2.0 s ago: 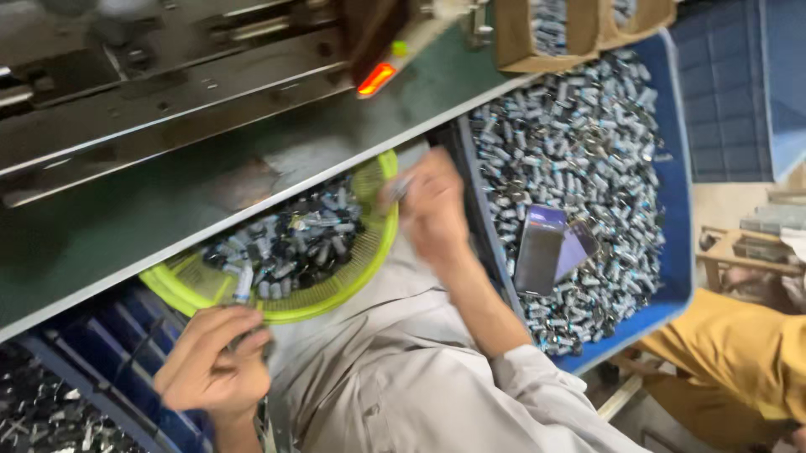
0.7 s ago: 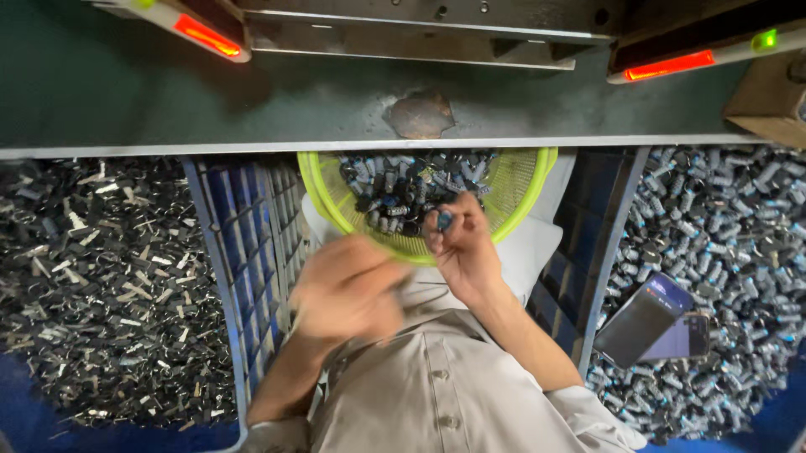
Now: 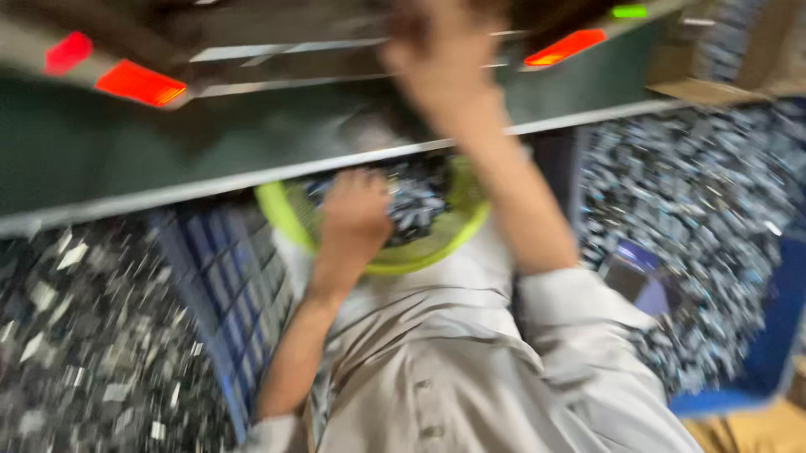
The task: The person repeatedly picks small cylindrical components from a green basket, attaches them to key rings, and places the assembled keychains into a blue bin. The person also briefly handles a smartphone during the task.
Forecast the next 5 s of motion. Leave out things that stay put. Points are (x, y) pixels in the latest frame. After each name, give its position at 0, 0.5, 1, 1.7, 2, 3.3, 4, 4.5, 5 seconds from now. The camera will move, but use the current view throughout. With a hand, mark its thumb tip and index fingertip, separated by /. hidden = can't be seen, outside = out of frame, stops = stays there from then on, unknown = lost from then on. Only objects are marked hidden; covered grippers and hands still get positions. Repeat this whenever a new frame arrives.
small grey cylindrical component: hidden hidden (387, 226) (392, 219) (410, 210) outside outside hidden hidden
small grey cylindrical component: hidden hidden hidden hidden hidden hidden (391, 213) (440, 65) hidden
left hand: (380, 201)/(374, 184) (390, 210)/(385, 184) (366, 228)/(370, 221) (377, 235)/(369, 221) (389, 236)/(382, 225) (332, 237)/(345, 250) (373, 231)/(366, 219) (336, 239)/(346, 238) (392, 207)/(381, 203)
right hand: (392, 38)/outside (409, 149)/(416, 120) (607, 319)/(662, 270) (398, 226)/(404, 208) (409, 214)/(429, 199) (368, 131)/(369, 100) (400, 213)/(417, 193) (425, 60)/(446, 70) outside

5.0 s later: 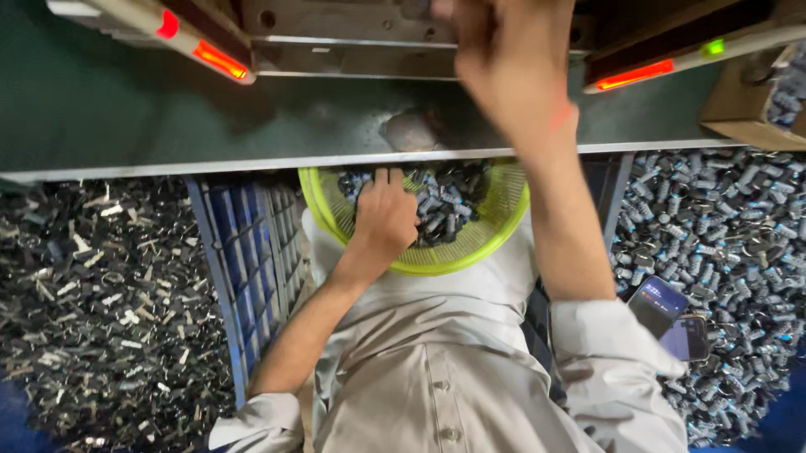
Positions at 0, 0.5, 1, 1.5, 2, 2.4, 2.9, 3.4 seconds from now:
small grey cylindrical component: hidden hidden hidden (443, 233) (448, 238) (451, 234) (475, 64) hidden
left hand: (418, 213)/(407, 207) (387, 207)/(389, 203) (387, 228)/(406, 188) (425, 258)/(420, 231) (424, 245)/(426, 233) (415, 277)/(422, 263) (388, 260)/(390, 253) (392, 261)/(379, 238)
right hand: (464, 18)/(452, 12) (417, 241)/(422, 198) (411, 242)/(406, 208) (455, 234)/(464, 223) (453, 242)/(466, 231) (455, 229)/(462, 221) (494, 68)/(502, 59) (482, 46)/(463, 34)

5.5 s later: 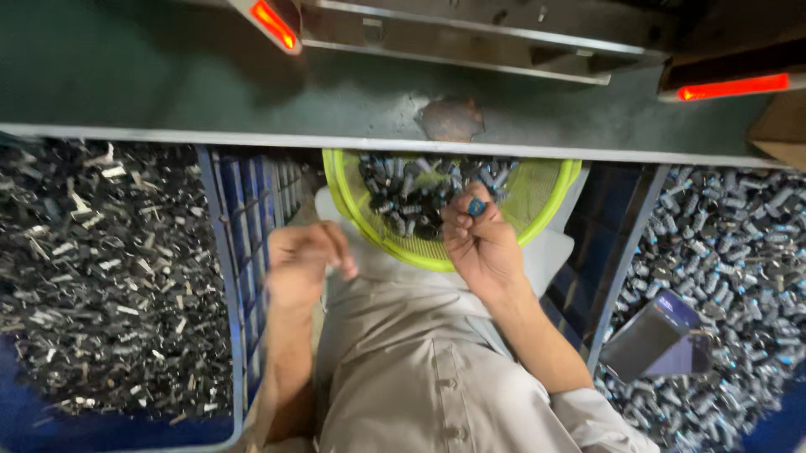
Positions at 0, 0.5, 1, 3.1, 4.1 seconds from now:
small grey cylindrical component: (476, 208) (569, 41) hidden hidden hidden
left hand: (324, 229)/(324, 239) (426, 188)/(410, 183) (417, 199)/(421, 184) (385, 202)/(393, 179) (406, 241)/(399, 227)
right hand: (464, 215)/(478, 200) (565, 46)/(596, 42) (535, 33)/(515, 18) (484, 80)/(488, 26) (415, 246)/(431, 219)

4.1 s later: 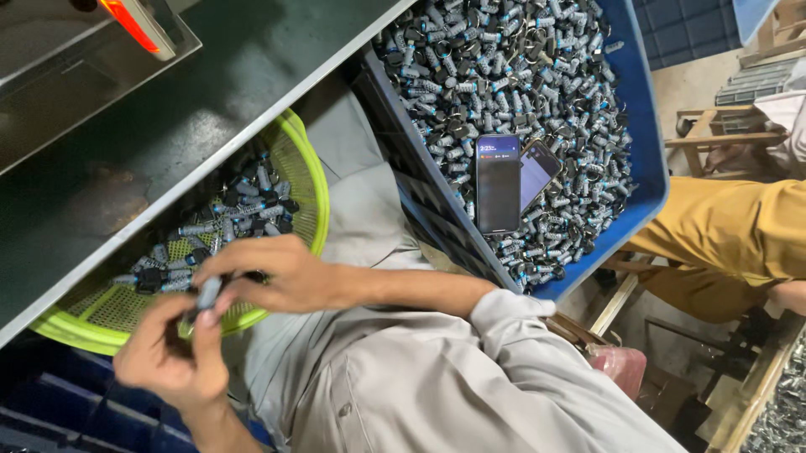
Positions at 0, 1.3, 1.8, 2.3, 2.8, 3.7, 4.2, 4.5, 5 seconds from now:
small grey cylindrical component: hidden hidden hidden hidden hidden (216, 281) (233, 271) (232, 272) (240, 269)
black-headed metal key: hidden hidden hidden hidden hidden (201, 308) (219, 296) (219, 295) (207, 308)
left hand: (208, 307)/(194, 300) (131, 343)/(162, 340) (157, 307)/(174, 318) (175, 281)/(184, 291) (184, 278)/(191, 287) (184, 310)/(192, 316) (212, 300)/(216, 307) (211, 297)/(217, 304) (219, 296)/(223, 301)

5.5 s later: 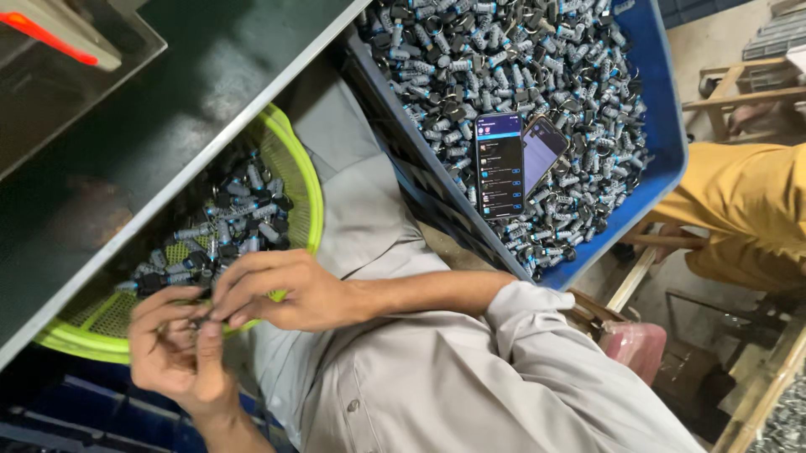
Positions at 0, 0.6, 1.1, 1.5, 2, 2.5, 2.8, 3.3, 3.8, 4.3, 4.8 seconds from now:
dark smartphone with blue screen: (500, 166) (500, 166) (500, 166) (500, 166) (500, 166) (500, 166) (500, 166) (500, 166) (500, 166) (496, 152) (271, 237)
small grey cylindrical component: (214, 311) (244, 287) (244, 299) (256, 284) (235, 302) (231, 266) outside hidden hidden hidden hidden
black-headed metal key: (195, 323) (215, 304) (214, 319) (224, 304) (213, 335) hidden hidden hidden hidden hidden hidden
left hand: (214, 316)/(201, 310) (223, 304)/(217, 300) (229, 312)/(215, 309) (242, 299)/(229, 295) (230, 318)/(214, 319) (178, 354)/(156, 346) (211, 275)/(183, 266) (239, 215)/(215, 194) (262, 224)/(249, 185) (279, 243)/(262, 210) (225, 280)/(258, 187)
right hand: (236, 317)/(226, 314) (503, 175)/(536, 111) (433, 165)/(441, 140) (441, 217)/(457, 147) (245, 314)/(240, 288) (235, 267)/(239, 240) (6, 158)/outside outside (484, 175)/(535, 135) (475, 174)/(531, 109) (308, 289)/(296, 164)

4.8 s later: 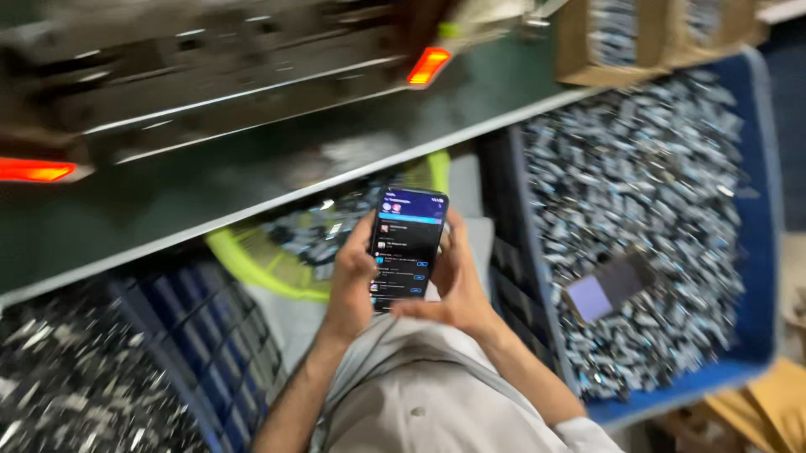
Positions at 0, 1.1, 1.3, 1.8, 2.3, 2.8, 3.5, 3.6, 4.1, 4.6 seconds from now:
dark smartphone with blue screen: (405, 249) (379, 252) (377, 255) (380, 258) (365, 240) (363, 213) (277, 169) (269, 174) (289, 160) (311, 164)
smartphone in gold-edged case: (609, 284) (609, 284) (609, 284) (609, 284) (609, 284) (609, 284) (609, 284) (609, 284) (615, 291) (613, 303)
left hand: (362, 264)/(398, 209) (334, 266)/(364, 212) (333, 265)/(360, 214) (355, 249)/(370, 236) (362, 250)/(346, 218) (346, 259)/(326, 218) (245, 232)/(223, 193) (257, 223)/(232, 189) (241, 219)/(241, 204) (390, 271)/(383, 259)
right hand: (395, 306)/(435, 205) (398, 266)/(404, 222) (412, 251)/(398, 223) (416, 252)/(383, 245) (409, 243)/(382, 227) (399, 216)/(360, 205) (381, 238)/(362, 222) (396, 253)/(385, 239) (587, 279)/(674, 310) (551, 308)/(634, 289)

